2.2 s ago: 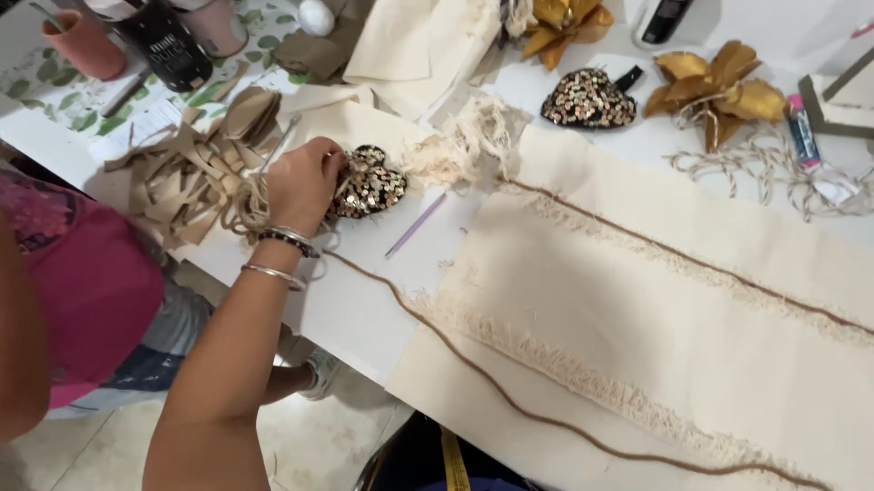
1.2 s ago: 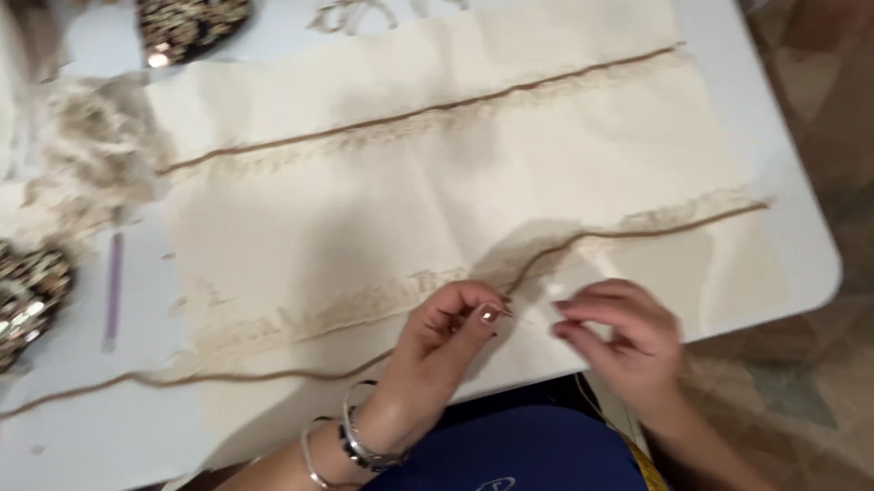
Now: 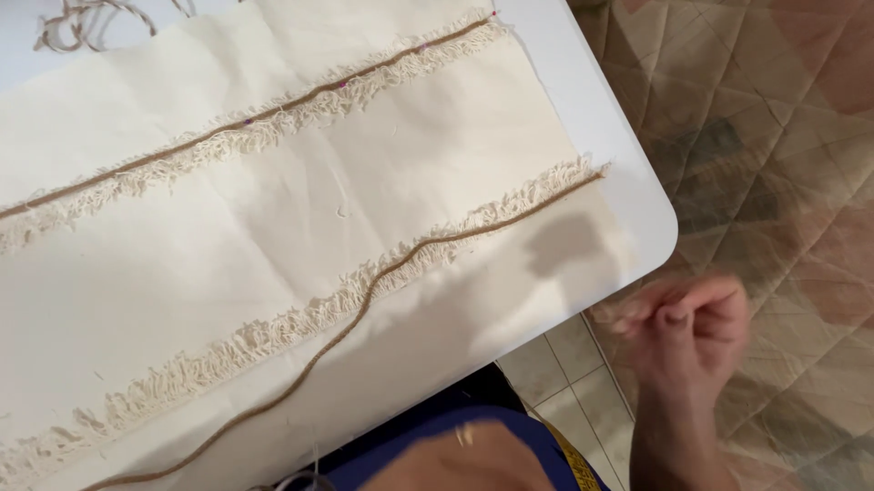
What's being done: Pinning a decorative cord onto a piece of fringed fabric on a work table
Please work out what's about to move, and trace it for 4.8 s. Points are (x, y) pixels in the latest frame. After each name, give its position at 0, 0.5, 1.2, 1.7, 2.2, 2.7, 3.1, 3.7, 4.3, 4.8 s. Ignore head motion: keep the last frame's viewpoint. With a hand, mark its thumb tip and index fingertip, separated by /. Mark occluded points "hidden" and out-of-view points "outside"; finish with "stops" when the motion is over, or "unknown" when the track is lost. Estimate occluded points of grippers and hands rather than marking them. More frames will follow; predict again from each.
brown decorative cord: (352, 325) (352, 325) (362, 284) stops
yellow-headed sewing pin: (604, 318) (666, 233) (587, 192) (579, 190) (602, 171) (596, 175) (596, 176) (593, 176) (583, 177) (586, 179)
right hand: (666, 309)/(667, 305) (683, 222)/(677, 224) (601, 198)/(595, 192) (596, 197)/(589, 193) (630, 171)/(612, 166) (617, 175)/(610, 180) (619, 171)/(610, 177) (615, 170)/(607, 178) (607, 167)/(602, 176) (605, 168)/(604, 179)

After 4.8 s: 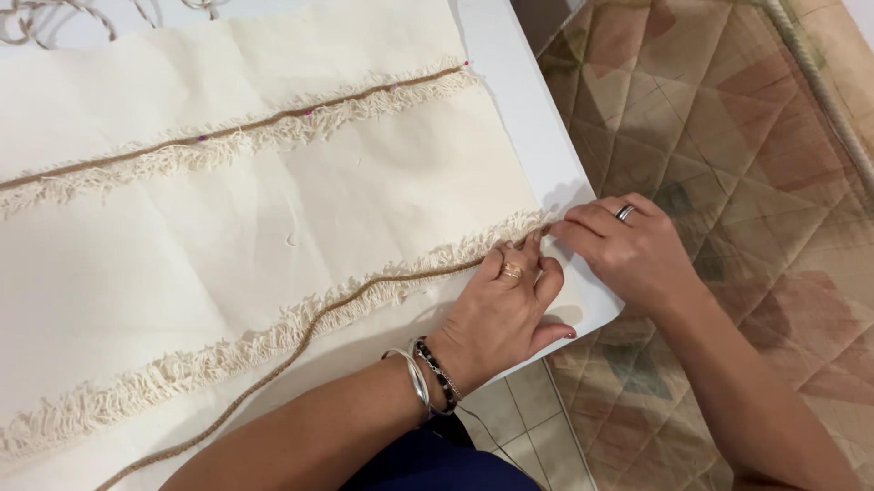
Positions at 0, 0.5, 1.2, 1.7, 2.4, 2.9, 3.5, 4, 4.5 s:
right hand: (566, 221)/(566, 231) (568, 226)/(566, 230) (570, 231)/(569, 232) (564, 228)/(562, 230) (557, 238)/(552, 238) (563, 228)/(557, 232) (558, 236)/(553, 236) (555, 241)/(560, 232) (561, 260)/(571, 241)

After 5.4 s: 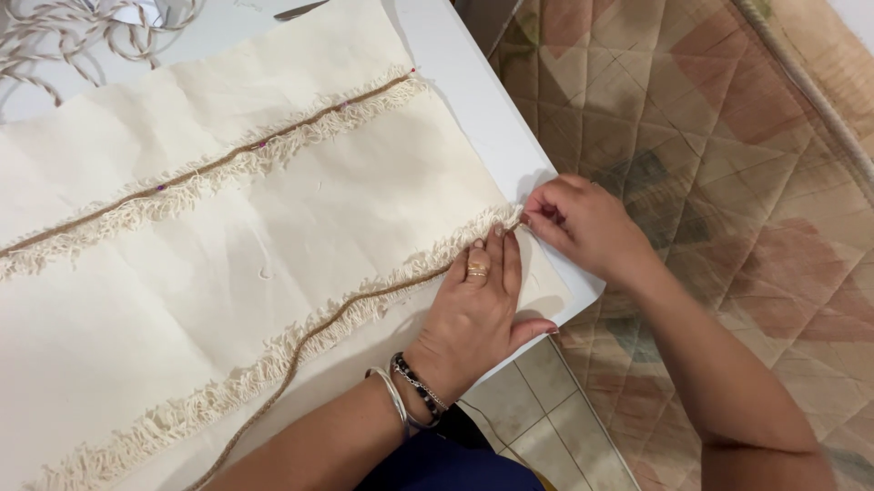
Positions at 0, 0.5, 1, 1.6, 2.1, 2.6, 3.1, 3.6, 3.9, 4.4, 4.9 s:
brown decorative cord: (307, 336) (307, 336) (305, 337) (305, 337) (301, 344) (300, 344) (297, 341) (297, 345) (299, 343) (290, 348) (296, 344)
yellow-headed sewing pin: (522, 218) (519, 223) (514, 225) (514, 227) hidden hidden hidden hidden hidden (504, 224) (504, 224)
left hand: (561, 327)/(515, 239) (556, 312)/(511, 237) (552, 311)/(510, 239) (548, 312)/(509, 238) (424, 297)/(432, 273) (413, 299)/(425, 279) (411, 303)/(420, 285) (445, 287)/(450, 278) stops
right hand: (525, 222)/(534, 213) (529, 229)/(529, 217) (521, 224)/(535, 219) (522, 235)/(535, 224) (512, 241)/(498, 238) (498, 250)/(482, 249) (497, 256)/(481, 249) (495, 259)/(475, 252) (490, 255)/(473, 255) (488, 454)/(488, 446) (511, 335)/(512, 330)

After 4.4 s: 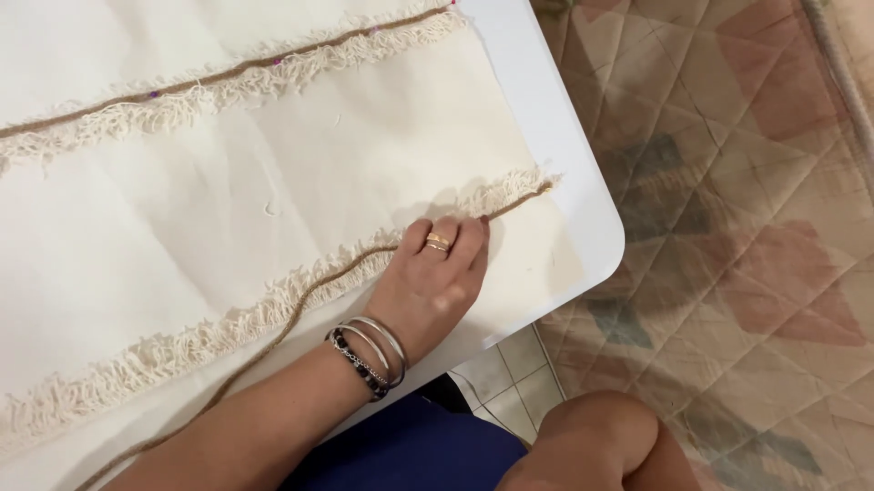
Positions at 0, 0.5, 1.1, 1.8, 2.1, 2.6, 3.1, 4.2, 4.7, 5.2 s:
blue-headed sewing pin: hidden (545, 269) (510, 215) (502, 216) stops
left hand: (475, 244)/(481, 229) (477, 245)/(482, 235) (480, 245)/(486, 232) (478, 242)/(482, 235) (478, 246)/(482, 239) (480, 249)/(485, 237) (478, 251)/(483, 240) (478, 243)/(482, 238) (474, 244)/(477, 236) (473, 247)/(473, 245)
right hand: (547, 417)/(545, 409) (550, 300)/(552, 295) (533, 212)/(524, 217) (524, 223)/(510, 214) (521, 221)/(509, 216) (523, 221)/(513, 217) (525, 220)/(517, 215) (518, 212)/(519, 213) (511, 213)/(513, 215) (511, 213)/(513, 215)

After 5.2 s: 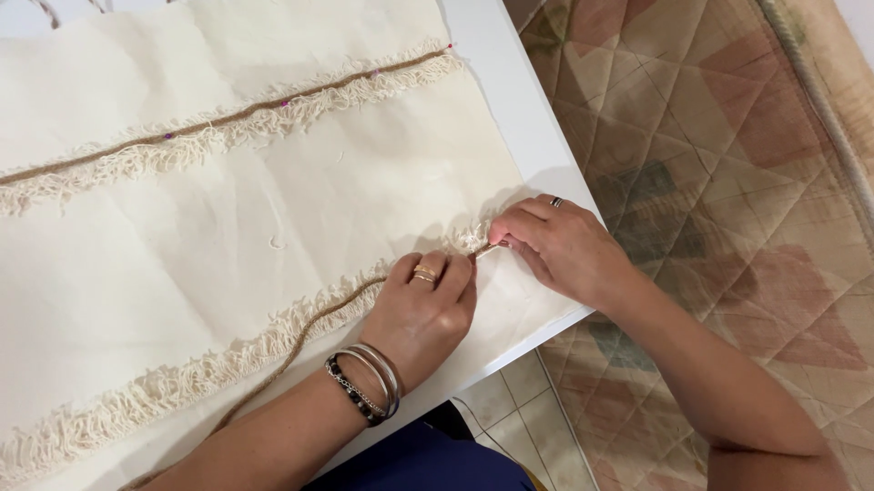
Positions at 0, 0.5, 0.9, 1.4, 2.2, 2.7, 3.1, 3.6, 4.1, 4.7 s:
left hand: (464, 276)/(464, 274) (461, 278)/(465, 270) (460, 280)/(461, 274) (457, 280)/(461, 268) (458, 279)/(459, 277) (459, 282)/(462, 275) (484, 282)/(489, 252) (491, 287)/(486, 253) (486, 286)/(484, 253) (474, 285)/(483, 257)
right hand: (501, 241)/(504, 243) (501, 246)/(503, 245) (501, 243)/(503, 247) (503, 238)/(501, 244) (498, 243)/(492, 231) (499, 246)/(502, 232) (558, 213)/(557, 201) (529, 216)/(558, 204) (529, 254)/(530, 201) (491, 308)/(513, 215)

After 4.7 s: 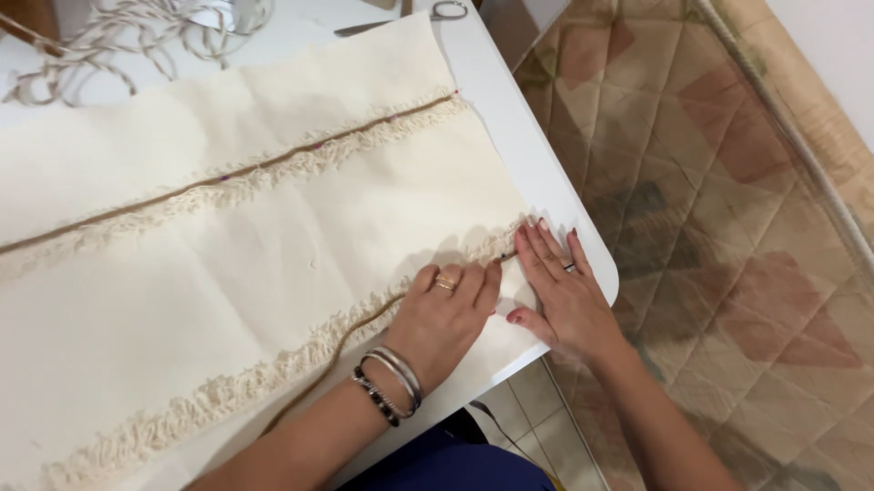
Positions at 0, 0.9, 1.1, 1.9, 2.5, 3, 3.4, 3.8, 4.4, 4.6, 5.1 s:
brown decorative cord: (350, 331) (295, 392) (289, 391) (297, 360) (293, 366) (331, 339) stops
blue-headed sewing pin: (503, 256) (503, 256) (503, 256) (503, 256) (503, 256) (503, 254) (508, 254) (528, 260) (521, 258) (493, 262) (496, 267)
left hand: (484, 295)/(492, 270) (398, 312)/(412, 291) (406, 317)/(415, 306) (382, 313)/(397, 295) (390, 315)/(397, 297) (469, 291)/(477, 279) (465, 287)/(473, 278) stops
right hand: (500, 317)/(515, 233) (462, 339)/(477, 250) (460, 337)/(477, 249) (479, 265)/(477, 259) (511, 257)/(507, 248) (505, 256)/(510, 249) (515, 253)/(517, 247) (530, 260)/(536, 253) (527, 255)/(519, 250) (504, 258)/(493, 258) (505, 262)/(495, 263)

